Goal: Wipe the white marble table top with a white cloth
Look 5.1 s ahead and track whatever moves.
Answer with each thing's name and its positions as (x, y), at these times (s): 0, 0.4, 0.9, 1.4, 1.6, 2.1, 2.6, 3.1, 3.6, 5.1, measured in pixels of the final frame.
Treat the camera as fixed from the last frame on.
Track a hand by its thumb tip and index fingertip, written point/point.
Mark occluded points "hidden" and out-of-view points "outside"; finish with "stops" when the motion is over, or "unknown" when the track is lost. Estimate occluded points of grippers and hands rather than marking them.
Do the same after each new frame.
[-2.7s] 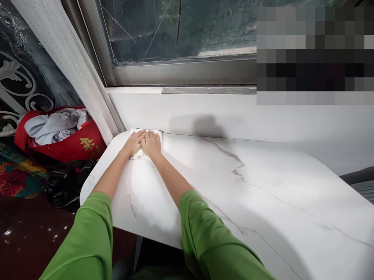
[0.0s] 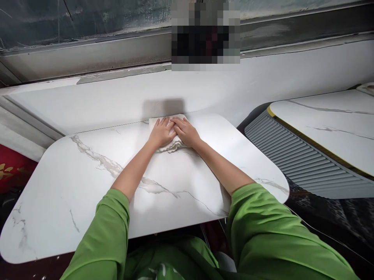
folded white cloth: (170, 134) (211, 179) (227, 146) (200, 123) (201, 132) (199, 186) (179, 132) (175, 146) (167, 196) (114, 183)
left hand: (175, 131)/(175, 121) (224, 179)/(214, 157) (237, 146)/(232, 132) (210, 120)/(208, 113) (211, 129)/(207, 119) (216, 194)/(211, 169) (185, 128)/(184, 120) (181, 146)/(180, 134) (170, 195)/(175, 176) (113, 177)/(118, 163)
right hand: (176, 127)/(169, 121) (218, 171)/(207, 156) (234, 139)/(223, 130) (208, 117)/(200, 112) (209, 124)/(201, 118) (209, 184)/(199, 164) (183, 125)/(176, 119) (180, 140)/(174, 132) (168, 186)/(160, 172) (117, 178)/(114, 161)

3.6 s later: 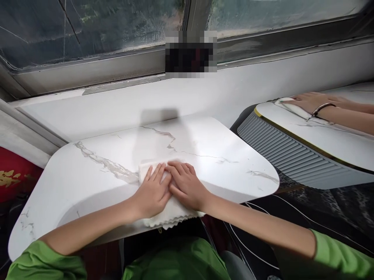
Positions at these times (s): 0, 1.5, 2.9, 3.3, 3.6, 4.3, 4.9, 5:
folded white cloth: (169, 192) (119, 183) (62, 208) (65, 164) (73, 173) (140, 147) (158, 181) (167, 193)
left hand: (172, 190)/(175, 173) (118, 178)/(122, 165) (60, 200)/(72, 188) (61, 157)/(68, 154) (70, 169)/(77, 162) (141, 143)/(145, 134) (166, 175)/(166, 159) (177, 190)/(176, 172)
right hand: (170, 183)/(162, 170) (121, 179)/(118, 163) (58, 218)/(62, 188) (59, 166)/(63, 150) (70, 178)/(71, 160) (143, 143)/(134, 134) (168, 176)/(154, 161) (177, 189)/(163, 172)

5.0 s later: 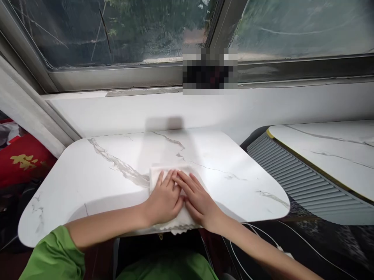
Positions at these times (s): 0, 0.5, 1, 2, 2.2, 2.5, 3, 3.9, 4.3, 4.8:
folded white cloth: (174, 198) (180, 152) (191, 163) (216, 143) (216, 144) (223, 164) (211, 181) (180, 172) (168, 190) (156, 145)
left hand: (184, 196)/(184, 179) (181, 148)/(183, 139) (199, 159)/(196, 147) (226, 138)/(223, 131) (225, 138)/(222, 131) (231, 162)/(228, 151) (218, 179)/(218, 164) (187, 169)/(189, 157) (172, 185)/(176, 168) (155, 140)/(159, 133)
right hand: (184, 196)/(173, 176) (182, 146)/(175, 137) (198, 156)/(189, 145) (224, 135)/(216, 128) (223, 135)/(215, 130) (229, 157)/(220, 148) (218, 172)/(208, 159) (187, 164)/(182, 153) (173, 181)/(169, 167) (156, 137)/(152, 134)

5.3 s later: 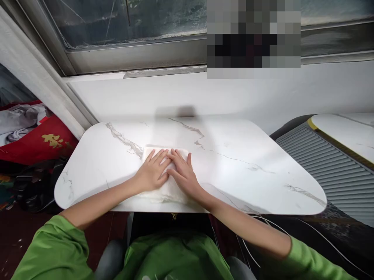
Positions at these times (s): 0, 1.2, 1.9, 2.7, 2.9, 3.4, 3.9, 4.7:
folded white cloth: (165, 173) (137, 159) (128, 145) (76, 185) (80, 177) (131, 135) (153, 190) (186, 142)
left hand: (168, 172)/(173, 158) (140, 158)/(145, 147) (132, 143)/(135, 134) (74, 184)/(83, 171) (81, 172)/(90, 161) (131, 130)/(134, 124) (158, 186)/(161, 168) (194, 139)/(191, 127)
right hand: (169, 168)/(163, 155) (140, 155)/(138, 144) (130, 140)/(132, 130) (70, 189)/(71, 170) (77, 173)/(80, 158) (132, 129)/(132, 122) (159, 185)/(154, 167) (193, 135)/(185, 128)

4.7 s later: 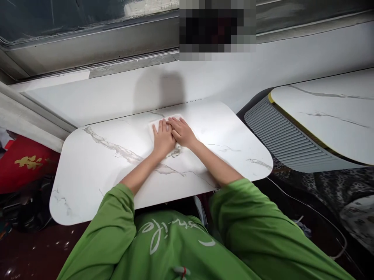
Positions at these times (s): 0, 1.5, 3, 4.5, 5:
folded white cloth: (168, 137) (214, 132) (178, 136) (143, 136) (140, 184)
left hand: (174, 133)/(170, 122) (216, 126)/(214, 115) (178, 131)/(178, 121) (141, 130)/(142, 122) (142, 180)/(143, 164)
right hand: (173, 130)/(166, 123) (218, 123)/(213, 117) (182, 129)/(178, 121) (145, 128)/(140, 123) (144, 179)/(138, 166)

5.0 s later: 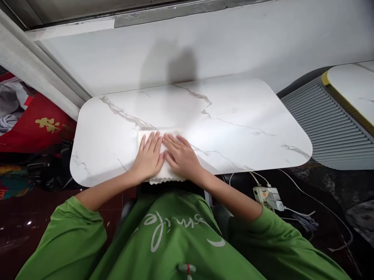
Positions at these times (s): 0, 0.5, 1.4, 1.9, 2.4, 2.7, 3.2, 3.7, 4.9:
folded white cloth: (160, 156) (135, 132) (96, 157) (101, 130) (127, 132) (148, 161) (143, 115) (181, 125) (215, 98)
left hand: (163, 152)/(164, 136) (133, 126)/(135, 115) (95, 153)/(97, 139) (97, 123)/(100, 113) (127, 124)/(126, 112) (150, 160)/(151, 140) (144, 109)/(145, 96) (184, 115)/(182, 100) (217, 93)/(221, 78)
right hand: (165, 151)/(158, 138) (135, 129)/(133, 118) (96, 159)/(95, 142) (98, 127)/(98, 115) (128, 128)/(124, 119) (151, 159)/(144, 145) (143, 107)/(142, 97) (183, 111)/(178, 102) (220, 89)/(215, 81)

